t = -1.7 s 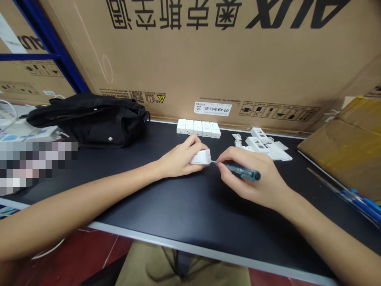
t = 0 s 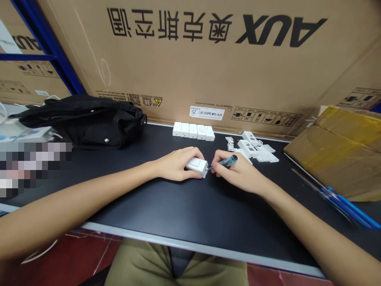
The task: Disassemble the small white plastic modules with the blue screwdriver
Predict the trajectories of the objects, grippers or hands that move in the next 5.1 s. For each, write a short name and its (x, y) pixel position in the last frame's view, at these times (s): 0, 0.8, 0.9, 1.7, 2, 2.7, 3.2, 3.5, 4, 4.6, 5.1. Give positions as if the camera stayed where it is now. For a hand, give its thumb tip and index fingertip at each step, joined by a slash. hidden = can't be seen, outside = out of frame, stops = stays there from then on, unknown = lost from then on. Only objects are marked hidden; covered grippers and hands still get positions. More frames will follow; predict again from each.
blue screwdriver: (225, 163) (236, 157) (232, 153) (220, 159) (225, 167) (225, 178) (220, 180) stops
white plastic module housing: (197, 165) (191, 151) (191, 151) (199, 157) (207, 166) (207, 161) (203, 164) stops
white base plate with holes: (201, 172) (209, 172) stops
left hand: (202, 178)/(202, 163) (196, 159)/(196, 144) (196, 159)/(196, 148) (202, 168)/(193, 157) (197, 170)/(199, 173) (205, 171)/(208, 161) (206, 173)/(207, 166) stops
right hand: (214, 165)/(216, 171) (228, 161)/(232, 167) (226, 158)/(230, 167) (208, 167)/(206, 146) (218, 167)/(211, 156) (219, 166)/(222, 171) (217, 167)/(218, 172) (218, 167)/(219, 173) (216, 167)/(217, 172) stops

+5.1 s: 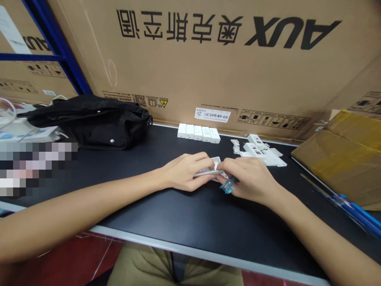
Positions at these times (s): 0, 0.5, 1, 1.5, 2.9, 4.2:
blue screwdriver: (229, 185) (228, 185) (228, 185) (228, 185) (223, 176) (226, 171)
white plastic module housing: (210, 167) (209, 167) (209, 167) (209, 168) (205, 154) (208, 156)
left hand: (212, 177)/(212, 172) (211, 177)/(212, 171) (211, 177)/(213, 171) (211, 177)/(213, 173) (211, 152)/(208, 158) (216, 154)/(213, 160)
right hand: (221, 171)/(223, 174) (221, 171)/(222, 174) (221, 171)/(222, 174) (219, 172)/(222, 175) (216, 164)/(215, 165) (222, 167)/(219, 167)

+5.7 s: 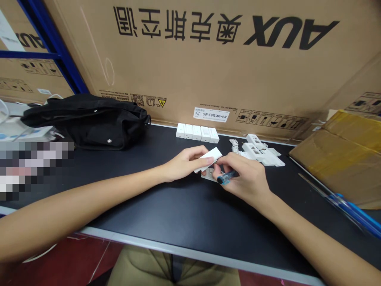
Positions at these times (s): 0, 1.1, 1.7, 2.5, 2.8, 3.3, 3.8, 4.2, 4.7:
blue screwdriver: (227, 176) (229, 177) (230, 178) (229, 177) (228, 176) (223, 173) (224, 173) (224, 172) (256, 143)
white plastic module housing: (208, 159) (209, 159) (210, 160) (210, 161) (210, 160) (208, 157) (208, 157) (208, 157) (204, 150)
left hand: (216, 160)/(210, 165) (216, 161)/(211, 165) (216, 167)/(214, 165) (215, 169)/(213, 166) (216, 168)/(213, 166) (215, 162)/(211, 165) (215, 162)/(212, 164) (216, 163)/(212, 164) (210, 155)/(210, 155)
right hand: (220, 168)/(220, 170) (221, 167)/(221, 171) (222, 168)/(222, 172) (219, 168)/(222, 173) (222, 169)/(221, 173) (220, 168)/(222, 169) (225, 169)/(222, 168) (225, 168)/(222, 169) (249, 149)/(253, 147)

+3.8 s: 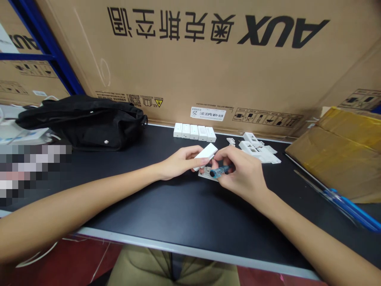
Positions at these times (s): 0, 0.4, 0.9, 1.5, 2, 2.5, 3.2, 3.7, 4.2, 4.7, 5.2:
blue screwdriver: (220, 171) (220, 170) (252, 141) (262, 139) (248, 144) (244, 143) (220, 160) (223, 170) (223, 176) (216, 158) (201, 156)
white plastic module housing: (204, 156) (204, 156) (200, 149) (200, 152) (200, 151) (200, 151) (205, 156) (205, 161) (205, 161) (201, 157) (195, 151)
left hand: (210, 160)/(209, 162) (212, 162)/(209, 162) (206, 154)/(207, 154) (207, 154)/(206, 155) (207, 155)/(206, 156) (206, 153)/(206, 156) (209, 161)/(202, 170) (208, 166)/(202, 159) (201, 160)/(205, 156) (194, 155)/(199, 152) (189, 151)/(195, 149)
right hand: (221, 167)/(218, 166) (221, 166)/(218, 167) (244, 146)/(248, 145) (256, 146)/(260, 146) (246, 147)/(246, 145) (241, 145)/(242, 144) (210, 162)/(206, 146) (217, 169)/(215, 166) (223, 168)/(211, 158) (210, 162)/(205, 155) (200, 155)/(202, 155)

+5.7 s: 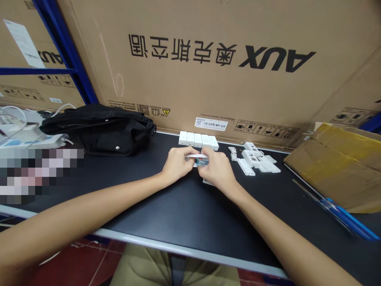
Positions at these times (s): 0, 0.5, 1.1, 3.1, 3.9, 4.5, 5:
blue screwdriver: (201, 162) (209, 159) (208, 172) (255, 175) (252, 169) (258, 165) (252, 162)
white plastic module housing: (196, 159) (202, 160) (197, 165) (243, 179) (249, 174) (254, 172) (253, 172)
flat white button cover: hidden (200, 158) (195, 160) (218, 157) (231, 160) (237, 157) (234, 155)
left hand: (190, 159)/(200, 156) (197, 164)/(208, 151) (193, 165)/(203, 152) (217, 155)/(218, 155) (224, 160)/(229, 159) (231, 162)/(234, 154) (218, 153)/(221, 148)
right hand: (204, 165)/(201, 161) (213, 162)/(205, 151) (210, 174)/(195, 152) (253, 191)/(254, 184) (250, 177)/(256, 173) (253, 170)/(256, 165) (252, 168)/(254, 164)

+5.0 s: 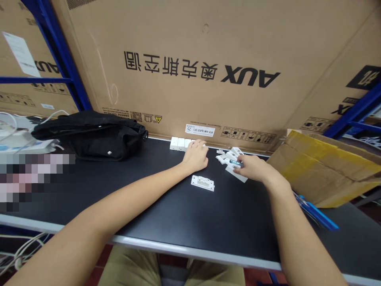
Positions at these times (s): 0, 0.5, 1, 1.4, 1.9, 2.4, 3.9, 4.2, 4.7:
blue screwdriver: (236, 164) (222, 164) (215, 169) (201, 185) (206, 186) (205, 175) (201, 178) (200, 182) (201, 182)
small white plastic insert: hidden hidden hidden hidden (197, 180) (198, 167) (197, 162) (200, 165) (199, 166)
left hand: (206, 157)/(208, 152) (200, 155)/(202, 149) (195, 187)/(199, 180) (193, 188)/(192, 178) (191, 188)/(192, 178) (196, 152)/(199, 179) (194, 152)/(198, 175) (201, 156)/(199, 176) (200, 156)/(197, 179)
right hand: (236, 170)/(238, 167) (220, 165)/(224, 167) (213, 171)/(213, 173) (197, 187)/(197, 183) (199, 184)/(203, 186) (198, 167)/(203, 169) (202, 164)/(199, 162) (204, 167)/(206, 176) (204, 168)/(199, 160)

